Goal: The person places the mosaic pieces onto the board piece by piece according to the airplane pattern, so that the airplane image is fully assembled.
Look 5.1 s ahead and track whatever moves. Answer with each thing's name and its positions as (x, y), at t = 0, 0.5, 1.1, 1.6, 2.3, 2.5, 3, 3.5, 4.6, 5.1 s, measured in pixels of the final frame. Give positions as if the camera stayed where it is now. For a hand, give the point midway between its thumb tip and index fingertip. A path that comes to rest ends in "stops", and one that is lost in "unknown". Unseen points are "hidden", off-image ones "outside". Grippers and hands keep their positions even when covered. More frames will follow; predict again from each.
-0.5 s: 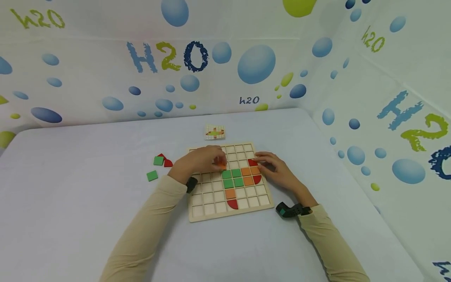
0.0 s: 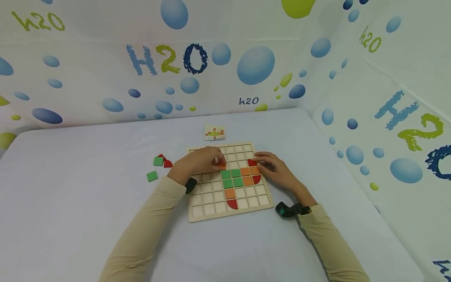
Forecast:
red quarter-circle tile: (168, 164) (168, 164) (168, 164) (168, 164) (168, 164) (168, 164) (168, 164) (167, 163) (175, 165) (179, 164)
left hand: (218, 168) (220, 167) (210, 166) (198, 167) (180, 163) (174, 161) (167, 162) (164, 164) (171, 166) (177, 166)

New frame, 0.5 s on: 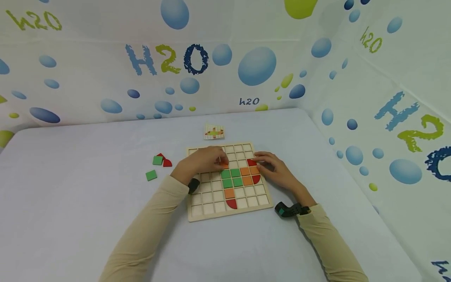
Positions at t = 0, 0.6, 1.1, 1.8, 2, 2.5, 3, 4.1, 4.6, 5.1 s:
red quarter-circle tile: (167, 163) (167, 163) (167, 163) (167, 163) (167, 163) (167, 163) (168, 164) (175, 165) (180, 165) (190, 164)
left hand: (220, 167) (210, 166) (199, 168) (181, 164) (174, 162) (167, 163) (164, 165) (171, 167) (177, 166) (188, 165)

